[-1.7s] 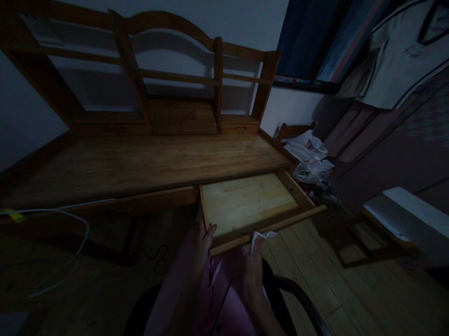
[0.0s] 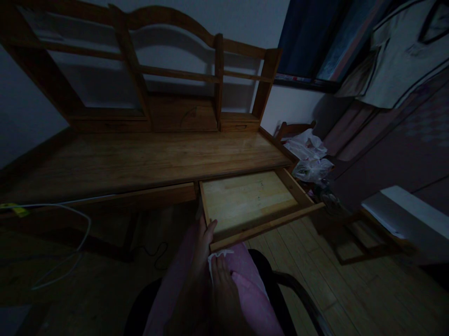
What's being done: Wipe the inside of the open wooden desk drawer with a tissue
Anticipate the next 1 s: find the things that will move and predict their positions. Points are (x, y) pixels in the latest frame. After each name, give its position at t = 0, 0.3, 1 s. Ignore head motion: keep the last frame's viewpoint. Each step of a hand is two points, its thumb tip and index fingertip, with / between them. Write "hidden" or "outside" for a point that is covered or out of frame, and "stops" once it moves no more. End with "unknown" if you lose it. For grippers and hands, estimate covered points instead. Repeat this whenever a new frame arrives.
white tissue: (217, 257) (224, 255) (242, 250)

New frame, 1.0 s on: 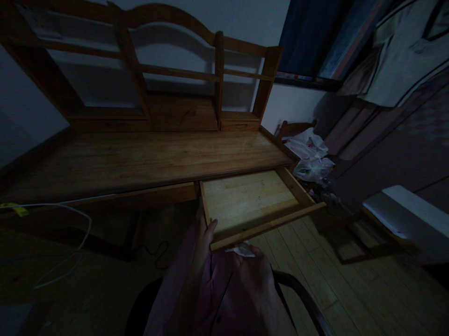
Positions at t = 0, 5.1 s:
white tissue: (242, 250) (226, 231)
right hand: (248, 245)/(246, 244) (233, 258)/(223, 237)

